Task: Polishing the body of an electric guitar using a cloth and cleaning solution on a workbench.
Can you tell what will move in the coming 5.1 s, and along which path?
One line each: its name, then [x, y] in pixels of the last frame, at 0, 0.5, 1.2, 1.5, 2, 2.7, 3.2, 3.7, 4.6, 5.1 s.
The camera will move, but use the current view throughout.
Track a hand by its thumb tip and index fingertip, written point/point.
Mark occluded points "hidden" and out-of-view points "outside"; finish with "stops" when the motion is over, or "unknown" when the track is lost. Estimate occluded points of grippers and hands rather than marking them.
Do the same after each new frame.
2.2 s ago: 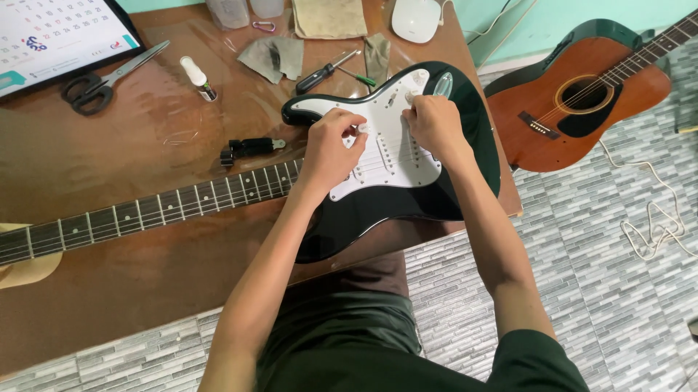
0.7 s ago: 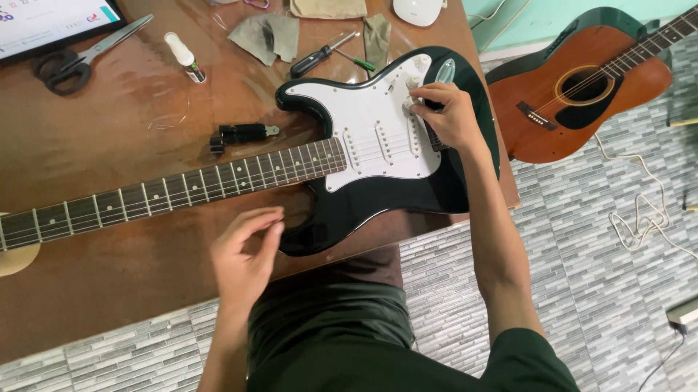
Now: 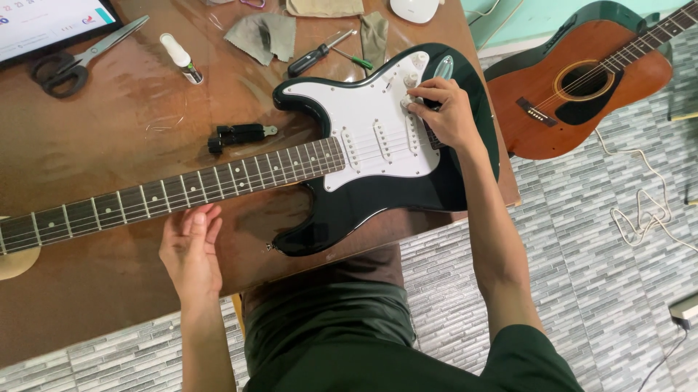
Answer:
white control knob: [407, 101] [408, 101] [424, 87] [419, 96] [412, 100] [448, 125] [443, 166] [417, 100] [412, 101] [408, 103]
right hand: [409, 104]/[408, 90] [410, 103]/[411, 90] [421, 93]/[421, 82] [421, 99]/[416, 94] [411, 100]/[412, 93] [464, 123]/[445, 110] [456, 161]/[430, 152] [418, 104]/[419, 91] [407, 106]/[412, 92] [410, 103]/[409, 93]

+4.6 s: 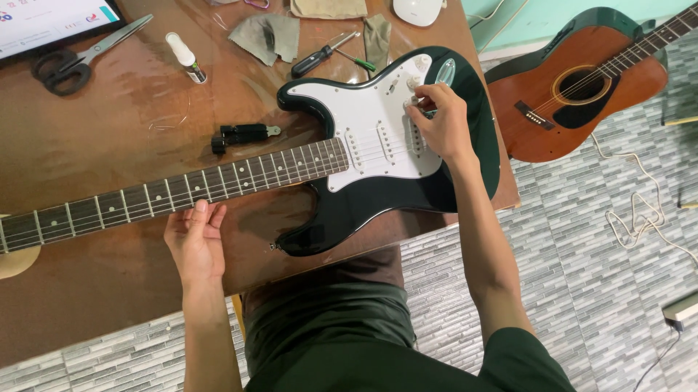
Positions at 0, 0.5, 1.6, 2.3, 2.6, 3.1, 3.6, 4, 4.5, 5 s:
left hand: [203, 205]/[193, 205] [196, 201]/[185, 200] [195, 193]/[180, 201] [198, 202]/[186, 197] [198, 195]/[179, 202] [198, 194]/[183, 205] [196, 194]/[181, 203] [198, 194]/[179, 211] [199, 194]/[178, 203] [200, 195]/[179, 204]
right hand: [409, 107]/[415, 93] [413, 104]/[411, 94] [409, 102]/[409, 97] [427, 95]/[427, 92] [413, 102]/[424, 108] [414, 102]/[431, 109] [416, 96]/[425, 105] [414, 78]/[426, 82] [414, 80]/[422, 84] [422, 62]/[438, 65]

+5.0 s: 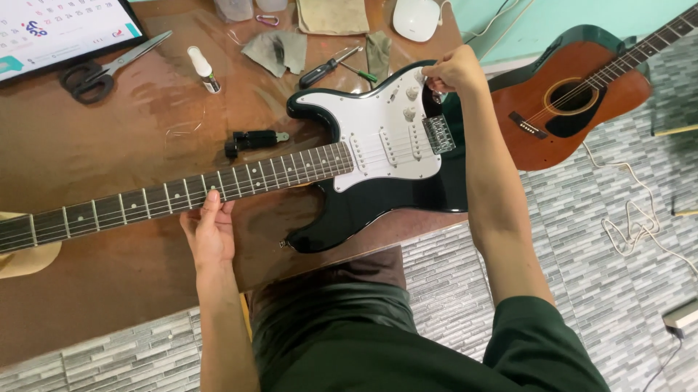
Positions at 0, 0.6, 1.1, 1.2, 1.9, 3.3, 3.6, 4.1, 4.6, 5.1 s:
left hand: [214, 195]/[193, 205] [212, 203]/[200, 197] [212, 201]/[202, 195] [212, 201]/[202, 195] [211, 198]/[205, 192] [217, 202]/[215, 198] [216, 204]/[214, 200] [220, 202]/[210, 208] [228, 220]/[218, 214] [226, 217]/[198, 199]
right hand: [422, 72]/[436, 74] [411, 89]/[416, 82] [408, 109]/[412, 102] [407, 109]/[412, 103] [394, 102]/[394, 94] [400, 93]/[398, 90] [399, 102]/[401, 91] [328, 140]/[333, 118] [331, 156]/[340, 133] [360, 134]/[351, 119]

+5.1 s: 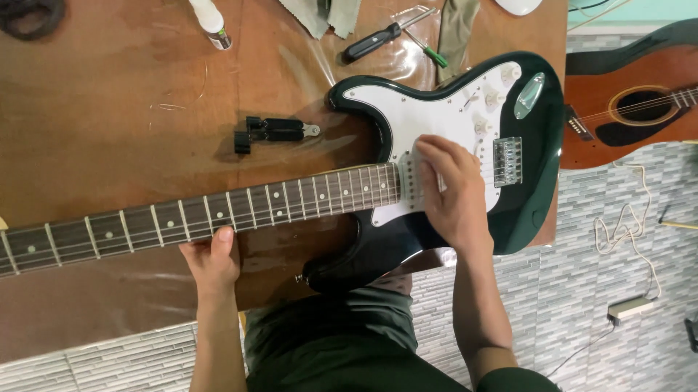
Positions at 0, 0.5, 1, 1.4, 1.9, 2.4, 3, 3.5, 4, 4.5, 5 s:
small olive-gray polishing cloth: [458, 29] [458, 29] [458, 29] [458, 29] [458, 29] [458, 29] [458, 29] [455, 8] [364, 363] [325, 365] [287, 333]
left hand: [229, 222]/[194, 197] [226, 230]/[225, 226] [232, 225]/[191, 195] [212, 227]/[186, 215] [69, 252]/[54, 206] [98, 246]/[94, 211] [208, 252]/[203, 243] [226, 243]/[225, 240] [353, 380]/[336, 314] [324, 378]/[311, 376] [317, 373]/[326, 346]
right hand: [421, 163]/[414, 141] [400, 168]/[395, 143] [392, 140]/[402, 140] [429, 158]/[421, 148] [573, 225]/[568, 203] [572, 232]/[562, 211] [548, 200]/[563, 194] outside [368, 352]/[373, 348] [340, 362]/[342, 358] [333, 310]/[299, 339]

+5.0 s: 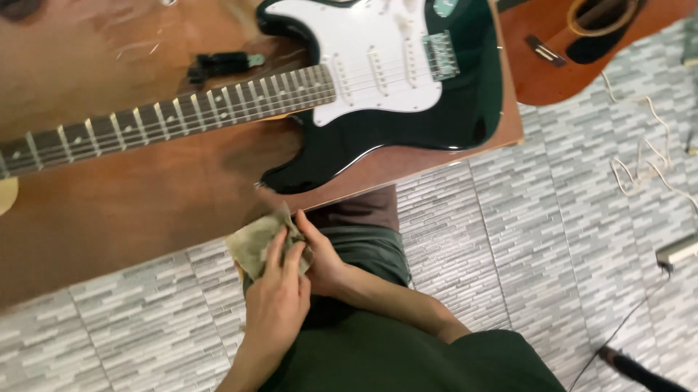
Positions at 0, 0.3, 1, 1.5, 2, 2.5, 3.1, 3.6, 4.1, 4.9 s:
small olive-gray polishing cloth: [262, 242] [292, 244] [394, 210] [388, 217] [374, 202] [355, 206] [399, 125] [443, 104] [311, 165] [266, 179]
left hand: [295, 276]/[298, 245] [325, 277]/[327, 257] [353, 234]/[326, 199] [377, 211]/[383, 194] [367, 197]/[362, 194] [348, 217]/[339, 206] [317, 144]/[307, 128] [216, 176]/[249, 145] [211, 184]/[233, 146] [182, 211]/[185, 196]
right hand: [299, 212]/[270, 238] [314, 198]/[263, 213] [427, 170]/[394, 155] [414, 185]/[390, 158] [412, 176]/[391, 166] [367, 197]/[366, 185] [432, 117]/[453, 97] [373, 133]/[426, 89] [285, 232]/[306, 157] [252, 242]/[259, 178]

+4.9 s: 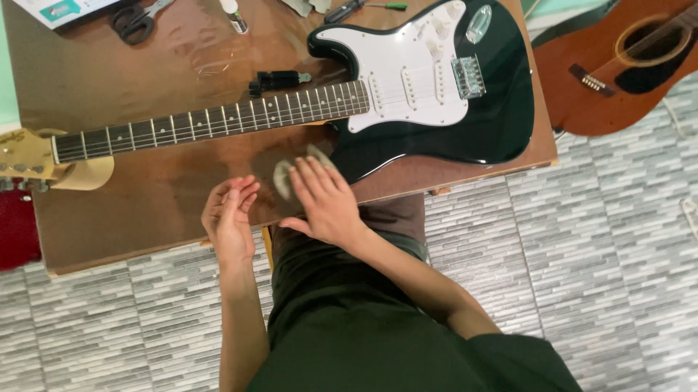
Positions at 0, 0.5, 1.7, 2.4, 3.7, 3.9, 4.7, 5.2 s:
small olive-gray polishing cloth: [302, 174] [359, 153] [385, 133] [501, 119] [482, 131] [480, 132] [507, 111] [498, 91]
left hand: [231, 191]/[235, 181] [242, 194]/[243, 187] [282, 164]/[303, 148] [285, 161]/[307, 148] [284, 160]/[305, 147] [285, 161]/[305, 147] [293, 158]/[311, 145] [302, 158]/[313, 145]
right hand: [284, 225]/[296, 170] [320, 207]/[350, 149] [336, 181]/[383, 126] [460, 126]/[496, 116] [494, 126]/[514, 106] [480, 130]/[500, 110] [488, 112]/[519, 93] [500, 85]/[506, 64]

